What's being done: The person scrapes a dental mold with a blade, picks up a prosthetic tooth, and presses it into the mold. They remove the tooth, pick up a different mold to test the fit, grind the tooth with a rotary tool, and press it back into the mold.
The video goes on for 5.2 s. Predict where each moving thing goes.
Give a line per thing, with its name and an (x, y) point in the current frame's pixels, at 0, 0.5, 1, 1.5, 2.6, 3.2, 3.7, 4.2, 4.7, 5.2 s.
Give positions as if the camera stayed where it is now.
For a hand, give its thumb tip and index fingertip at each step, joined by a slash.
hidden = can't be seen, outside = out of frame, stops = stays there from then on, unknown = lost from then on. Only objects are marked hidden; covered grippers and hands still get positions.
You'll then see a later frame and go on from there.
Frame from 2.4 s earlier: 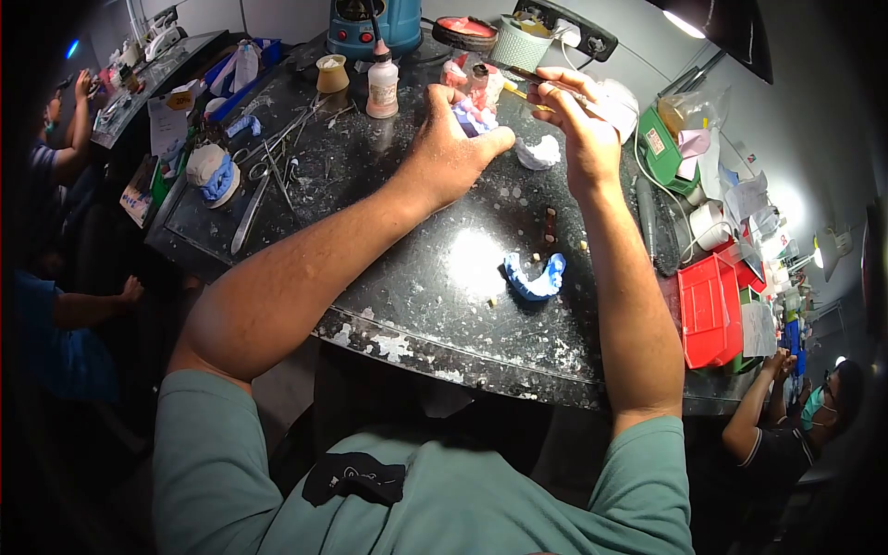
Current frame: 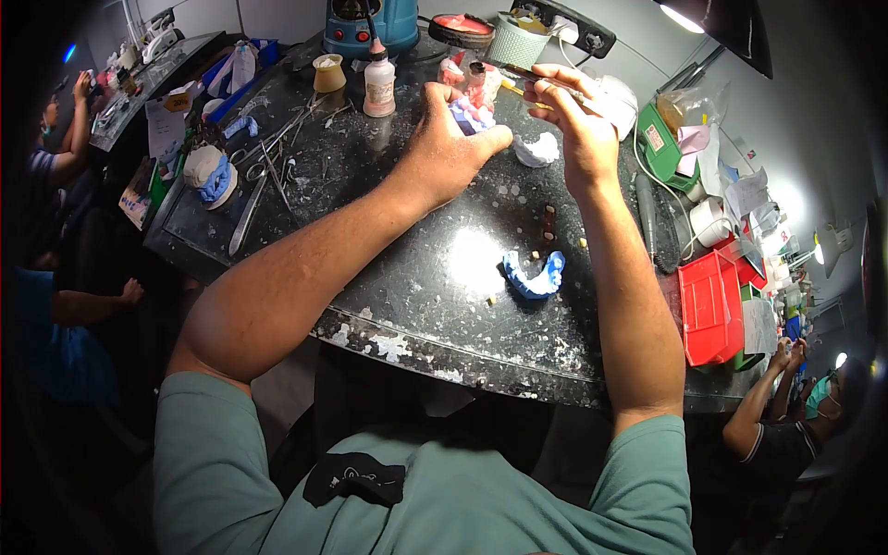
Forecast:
blue upper dental mold: (472, 117) (474, 117) (516, 172) (520, 184) (525, 186) (517, 157) (487, 155) (488, 151) (498, 160) (508, 171)
metal wax knife: (536, 78) (536, 78) (592, 186) (582, 198) (592, 204) (644, 220) (623, 288) (623, 288) (623, 288) hidden
left hand: (504, 131)/(461, 96) (511, 139)/(466, 93) (520, 210)/(542, 163) (523, 226)/(554, 175) (531, 240)/(566, 176) (512, 149)/(552, 154) (491, 122)/(511, 154) (495, 125)/(516, 146) (494, 121)/(524, 156) (503, 129)/(528, 162)
right hand: (545, 82)/(539, 66) (551, 79)/(544, 66) (629, 200)/(605, 176) (618, 215)/(597, 191) (632, 220)/(610, 196) (652, 174)/(644, 196) (601, 214)/(602, 205) (592, 233)/(588, 224) (575, 233)/(571, 221) (547, 258)/(544, 248)

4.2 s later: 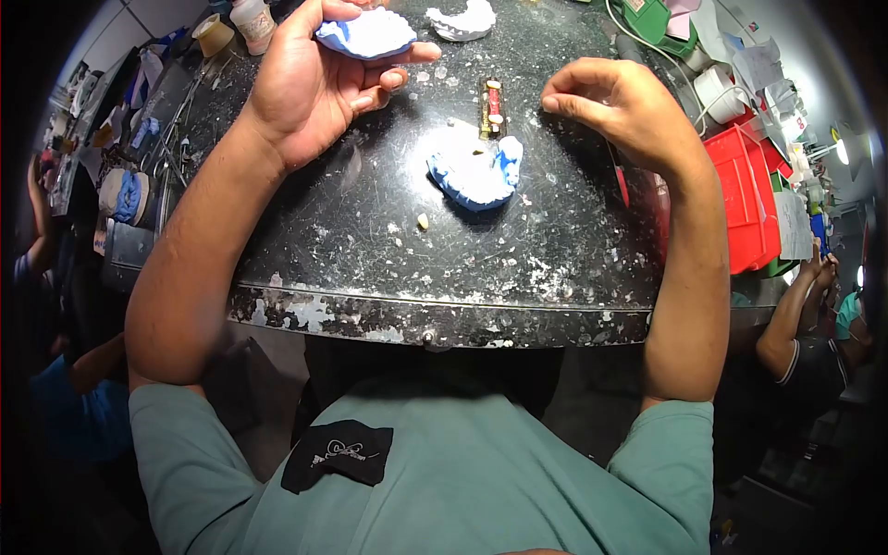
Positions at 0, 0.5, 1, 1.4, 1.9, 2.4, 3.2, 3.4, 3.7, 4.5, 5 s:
blue upper dental mold: (366, 35) (370, 42) (383, 50) (383, 45) (394, 44) (409, 54) (426, 76) (396, 84) (390, 81) (389, 87) (373, 115)
small prosthetic tooth: (479, 147) (479, 147) (474, 155) (487, 117) (508, 57) (498, 55) (496, 48) (518, 27) (514, 24) (506, 31) (480, 51)
left hand: outside/(410, 16) outside/(409, 21) outside/(415, 26) outside/(430, 32) (382, 20)/(440, 33) (425, 69)/(458, 53) (435, 114)/(471, 69) (424, 124)/(407, 58) (423, 128)/(401, 54) (421, 128)/(412, 57) (445, 52)/(463, 44)
right hand: (559, 105)/(552, 96) (529, 107)/(521, 93) (491, 150)/(483, 136) (496, 132)/(490, 116) (545, 47)/(502, 41) (528, 43)/(497, 41) (514, 67)/(517, 28) (534, 42)/(531, 13) (536, 38)/(532, 12) (534, 35)/(526, 23) (500, 55)/(510, 41)

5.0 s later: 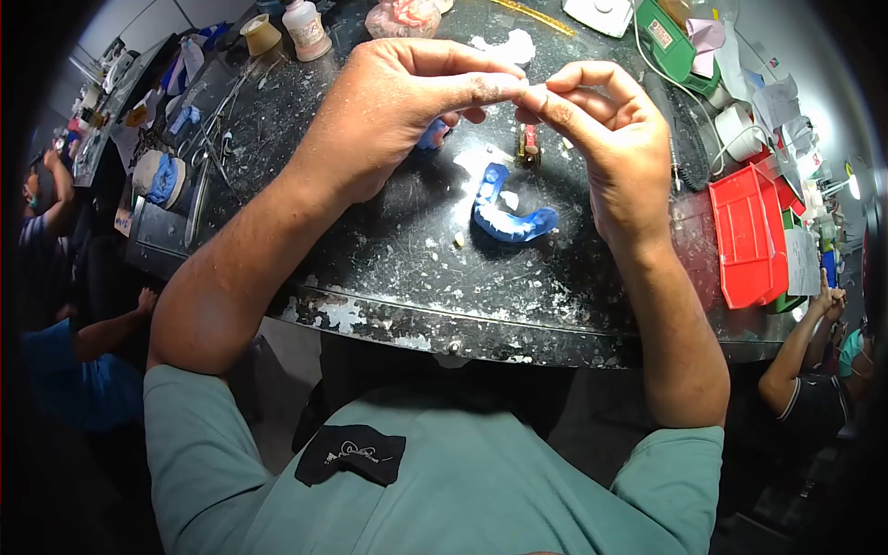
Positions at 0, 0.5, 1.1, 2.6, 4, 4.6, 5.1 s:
black rotary tool: (658, 103) (658, 103) (658, 103) (658, 103) (658, 103) (665, 114) (705, 80)
left hand: (496, 86)/(511, 79) (485, 73)/(497, 74) (480, 62)/(505, 79) (478, 38)/(484, 34) (507, 87)/(527, 65) (486, 61)/(511, 49) (491, 65)/(505, 57)
right hand: (544, 94)/(553, 81) (540, 94)/(545, 65) (547, 89)/(550, 70) (589, 96)/(592, 94) (564, 81)/(536, 87) (650, 122)/(676, 128) (716, 63)/(691, 45)

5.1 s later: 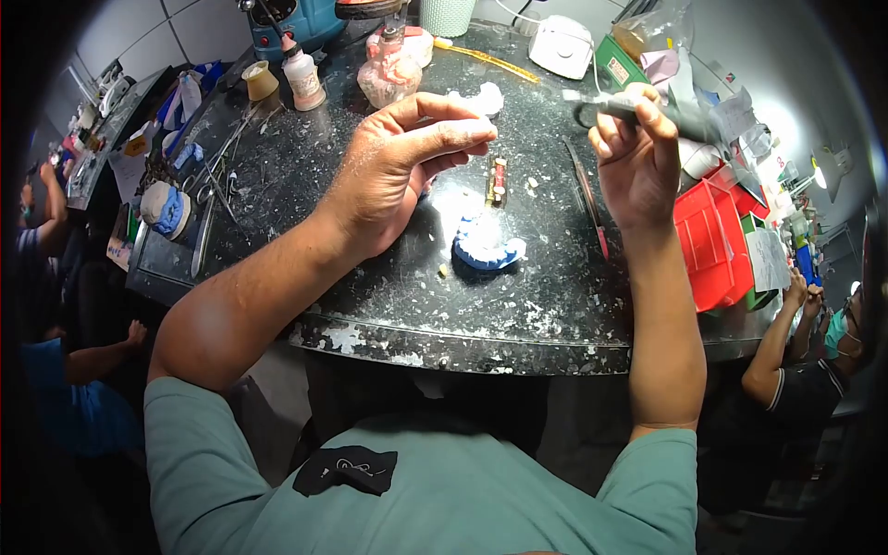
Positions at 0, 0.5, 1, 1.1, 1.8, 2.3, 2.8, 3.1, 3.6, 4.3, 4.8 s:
black rotary tool: (645, 114) (590, 78) (622, 77) (635, 101) (588, 244) (588, 242) (589, 241) stops
left hand: (466, 126)/(477, 117) (466, 121)/(471, 112) (458, 109)/(466, 99) (453, 102)/(464, 94) (467, 134)/(483, 119) unknown
right hand: (652, 99)/(632, 85) (573, 52)/(580, 39) (582, 40)/(591, 23) (587, 57)/(592, 34) (527, 213)/(563, 160) (517, 194)/(556, 158) (521, 190)/(554, 150) stops

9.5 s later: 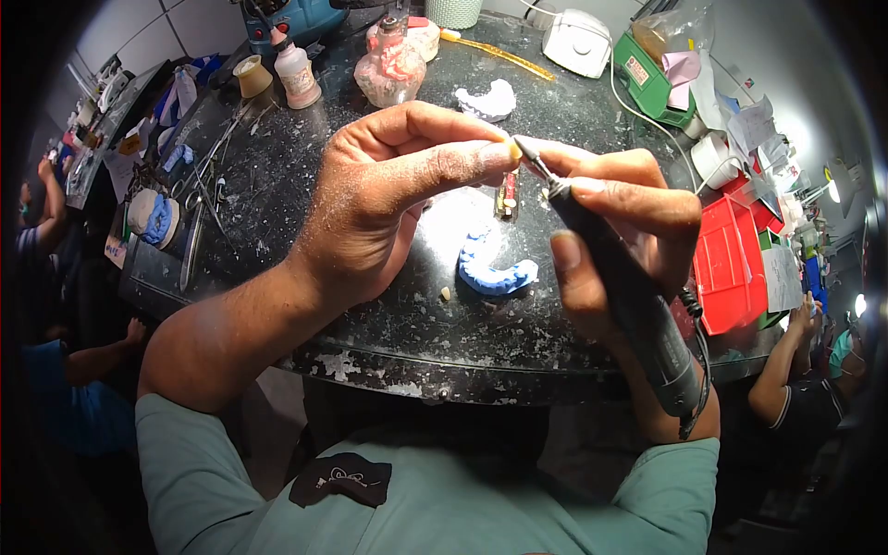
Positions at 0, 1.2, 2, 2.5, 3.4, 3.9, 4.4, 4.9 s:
blue upper dental mold: hidden hidden hidden hidden (442, 170) (474, 194) (480, 200) (483, 206)
small prosthetic tooth: (513, 150) (514, 159) (505, 133) (531, 158) (547, 136) (562, 129) (522, 152) (495, 167)
black rotary tool: (627, 293) (630, 297) (628, 140) (629, 142) (634, 151) stops
left hand: (480, 156)/(496, 137) (474, 160)/(492, 134) (461, 135)/(493, 117) (483, 145)/(509, 116) (440, 195)/(466, 143) (441, 106)/(524, 179) (474, 126)/(528, 188) (470, 131)/(531, 181)
right hand: (546, 225)/(587, 178) (549, 227)/(596, 184) (627, 158)/(638, 166) (555, 146)/(554, 113) (570, 132)/(557, 112) (576, 135)/(561, 128) (538, 171)/(532, 143) (513, 186)/(515, 161)

